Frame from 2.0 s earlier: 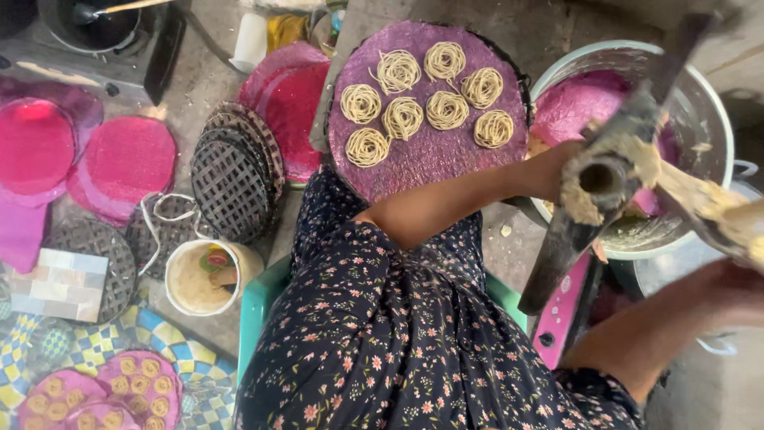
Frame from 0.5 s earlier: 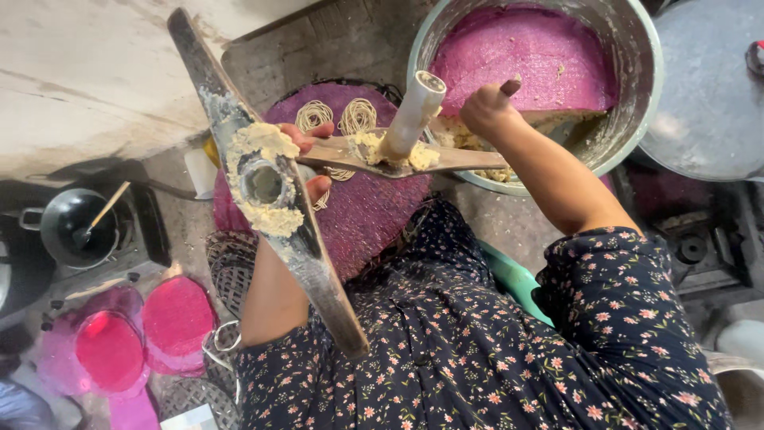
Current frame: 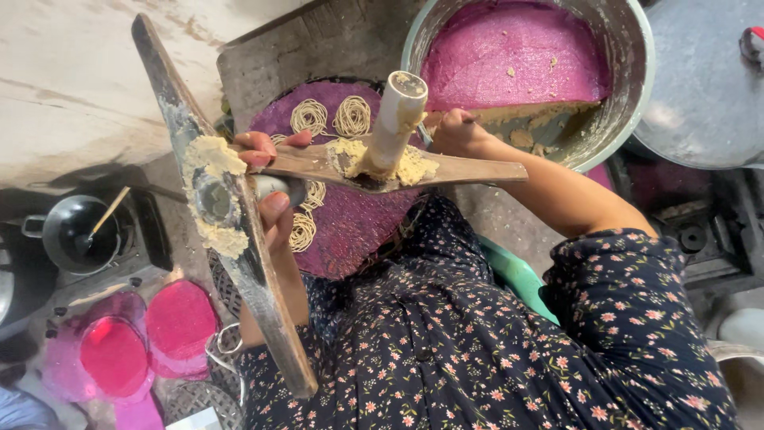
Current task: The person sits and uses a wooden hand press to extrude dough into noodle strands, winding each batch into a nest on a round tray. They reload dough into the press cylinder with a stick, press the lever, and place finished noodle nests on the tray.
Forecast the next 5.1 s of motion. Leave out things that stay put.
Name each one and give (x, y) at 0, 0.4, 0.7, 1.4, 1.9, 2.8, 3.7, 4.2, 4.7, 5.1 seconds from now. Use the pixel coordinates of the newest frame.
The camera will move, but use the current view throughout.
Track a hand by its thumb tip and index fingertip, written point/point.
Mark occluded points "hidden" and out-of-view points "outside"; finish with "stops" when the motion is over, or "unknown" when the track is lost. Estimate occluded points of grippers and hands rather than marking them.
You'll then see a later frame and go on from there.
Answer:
wooden press half with metal cylinder: (217, 198) (249, 185) (241, 187) (305, 137) (486, 101) (451, 55) (456, 54) (467, 74) (464, 56) (462, 53)
wooden press half with white plunger: (380, 166) (395, 163) (384, 163) (406, 159) (470, 150) (458, 131) (457, 127) (462, 148) (463, 130) (459, 129)
long wooden spatula: (463, 119) (533, 134) (519, 145) (585, 127) (650, 53) outside outside (571, 26) outside (612, 1)
left hand: (290, 194)/(264, 159) (319, 184)/(280, 146) (313, 184)/(277, 148) (361, 150)/(344, 116) (469, 110)/(471, 94) (449, 74)/(449, 69) (451, 84)/(442, 66) (457, 92)/(451, 80) (463, 84)/(455, 65) (454, 76)/(448, 61)
right hand: (453, 138)/(462, 131) (502, 129)/(512, 131) (487, 140)/(497, 139) (592, 133)/(600, 124) (631, 76)/(623, 45) (584, 10)/outside outside (520, 61)/(532, 46) (585, 15)/outside (549, 35)/(576, 19)

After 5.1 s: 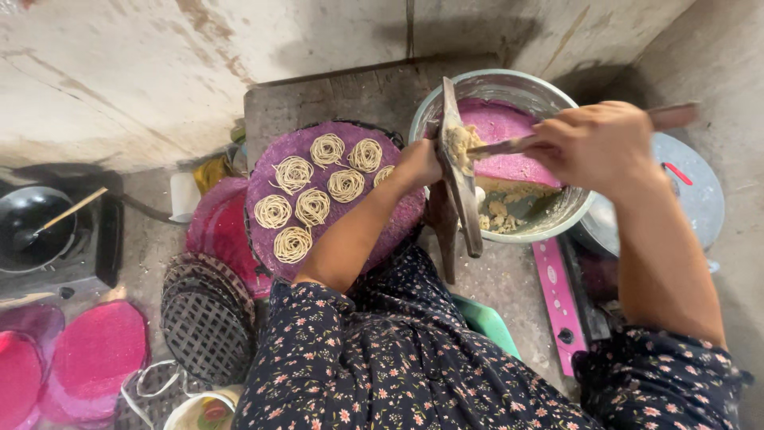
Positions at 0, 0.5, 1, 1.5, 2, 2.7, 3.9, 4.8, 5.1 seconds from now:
wooden press half with metal cylinder: (454, 148) (456, 148) (455, 158) (457, 132) (454, 128) (463, 137) (354, 228) (405, 185) (409, 255)
wooden press half with white plunger: (442, 209) (443, 205) (438, 219) (459, 193) (459, 197) (467, 215) (454, 184) (438, 169) (483, 218)
long wooden spatula: (579, 134) (616, 126) (547, 136) (534, 172) (525, 182) (545, 159) (485, 248) stops
left hand: (444, 164)/(441, 151) (447, 165)/(442, 157) (444, 170)/(439, 163) (459, 154)/(452, 140) (457, 139)/(451, 137) (467, 146)/(476, 136) (365, 236)/(367, 191) (401, 208)/(401, 169) (341, 199)/(349, 117)
right hand: (529, 148)/(550, 141) (567, 137)/(598, 134) (499, 155)/(514, 149) (532, 169)/(542, 172) (521, 178)/(535, 177) (542, 164)/(551, 165) (461, 221)/(455, 153) (471, 234)/(430, 184) (526, 253)/(454, 265)

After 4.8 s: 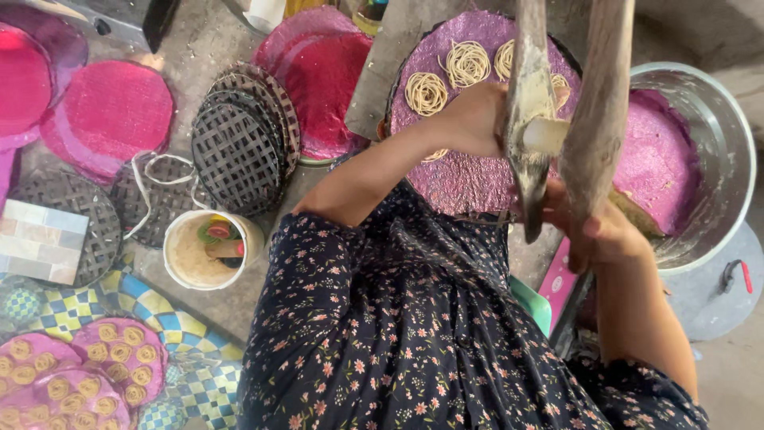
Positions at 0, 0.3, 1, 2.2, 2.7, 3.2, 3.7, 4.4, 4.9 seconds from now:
wooden press half with metal cylinder: (529, 135) (504, 210) (503, 182) (478, 183) (469, 171) (498, 150) (494, 161) (502, 152) (482, 168)
wooden press half with white plunger: (593, 143) (589, 217) (538, 173) (518, 194) (510, 189) (540, 163) (523, 163) (534, 151) (506, 168)
left hand: (509, 155)/(536, 115) (495, 116)/(581, 26) (450, 16)/(475, 40) (455, 91)/(486, 105) (453, 164)/(445, 166) outside/(524, 17) outside outside/(475, 17) (450, 27)/(494, 47)
right hand: (586, 230)/(559, 150) (614, 275)/(517, 238) (570, 228)/(532, 222) (541, 269)/(522, 245) (524, 261)/(514, 233) (553, 237)/(527, 222) (541, 215)/(526, 215) (551, 221)/(555, 200) (529, 234)/(522, 220)

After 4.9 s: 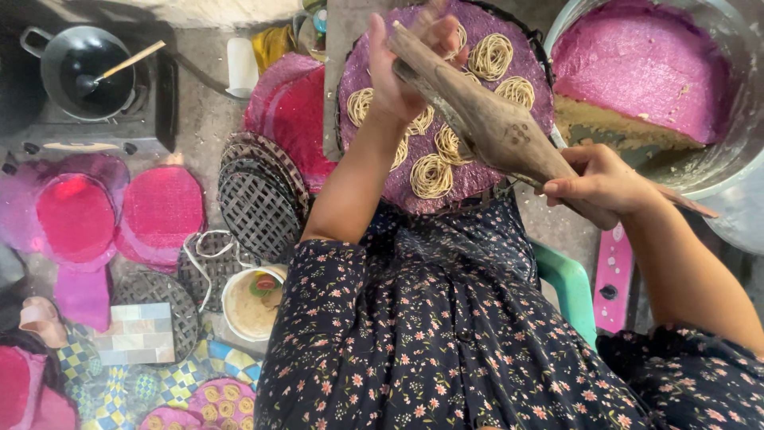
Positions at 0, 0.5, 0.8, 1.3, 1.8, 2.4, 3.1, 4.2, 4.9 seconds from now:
wooden press half with metal cylinder: (477, 141) (488, 124) (522, 109) (515, 124) (511, 127) (504, 131) (527, 142) (571, 157) hidden
wooden press half with white plunger: (501, 131) (524, 118) (570, 102) (550, 115) (549, 117) (540, 120) (569, 131) (604, 107) (612, 103)
round red mesh sheet: (298, 125) (298, 125) (298, 125) (298, 125) (298, 125) (298, 125) (298, 125) (298, 125) (338, 132)
left hand: (392, 22)/(442, 22) (467, 107)/(467, 126) (480, 87)/(489, 80) outside outside outside (506, 125)/(517, 119) (248, 86)/(248, 79) (351, 182)/(351, 181)
right hand: (551, 189)/(543, 176) (554, 179)/(549, 166) (583, 175)/(571, 163) (583, 152)/(567, 168) (581, 161)/(572, 163) (565, 167)/(563, 148) (581, 180)/(569, 178) (624, 145)/(632, 134) (727, 172)/(760, 173)

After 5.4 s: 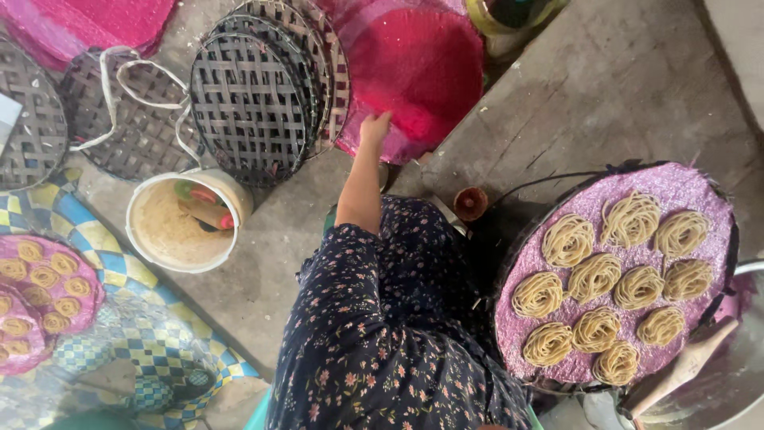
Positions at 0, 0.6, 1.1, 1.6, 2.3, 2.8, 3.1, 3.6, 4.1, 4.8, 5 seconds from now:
wooden press half with metal cylinder: hidden (640, 382) (640, 382) (640, 382) (640, 382) (621, 343) outside outside outside (706, 341) (688, 301)
wooden press half with white plunger: (686, 364) (686, 364) (686, 364) (686, 364) (686, 364) (710, 326) outside hidden outside outside outside
long wooden spatula: (660, 426) (660, 426) (660, 426) (660, 426) (660, 426) (660, 426) (660, 426) (660, 426) (660, 426) (575, 333) (591, 325)
round red mesh sheet: (415, 72) outside outside (639, 167) (598, 199) (634, 251) stops
left hand: (397, 95)/(389, 102) outside outside (461, 129)/(451, 116) (447, 177)/(425, 163) (472, 172)/(478, 154) (557, 256)/(650, 204) (568, 302)/(578, 284) (609, 298)/(641, 289) (637, 302)/(673, 277) (633, 287)/(671, 256)
right hand: (627, 389)/(628, 394) (614, 362)/(611, 352) (699, 297)/(669, 211) (654, 227)/(726, 214) (647, 235)/(699, 241) (633, 269)/(682, 277) (625, 342)/(680, 298) (641, 366)/(699, 380) outside (556, 300)/(555, 302) (569, 295)/(568, 290)

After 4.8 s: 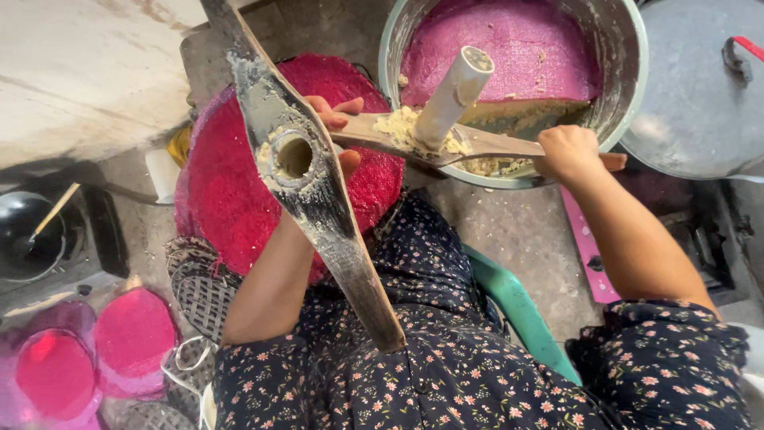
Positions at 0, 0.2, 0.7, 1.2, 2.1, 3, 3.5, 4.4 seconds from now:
wooden press half with metal cylinder: (292, 156) (279, 152) (265, 168) (343, 140) (447, 78) (414, 86) (436, 88) (440, 82)
wooden press half with white plunger: (426, 140) (424, 129) (406, 149) (408, 192) (451, 163) (444, 150) (454, 145) (452, 155)
long wooden spatula: (567, 158) (560, 140) (510, 148) (573, 113) outside outside (564, 25) outside
left hand: (356, 156)/(335, 125) (345, 153)/(324, 119) (329, 172)/(310, 135) (380, 161)/(374, 131) (444, 99)/(438, 90) (441, 97)/(438, 71) (457, 96)/(453, 79) (454, 89)/(450, 79)
right hand: (540, 156)/(548, 156) (536, 143)/(536, 139) (475, 151)/(479, 148) (580, 127)/(578, 121) (550, 4)/(535, 4) outside (497, 79)/(489, 67) (522, 43)/(521, 40)

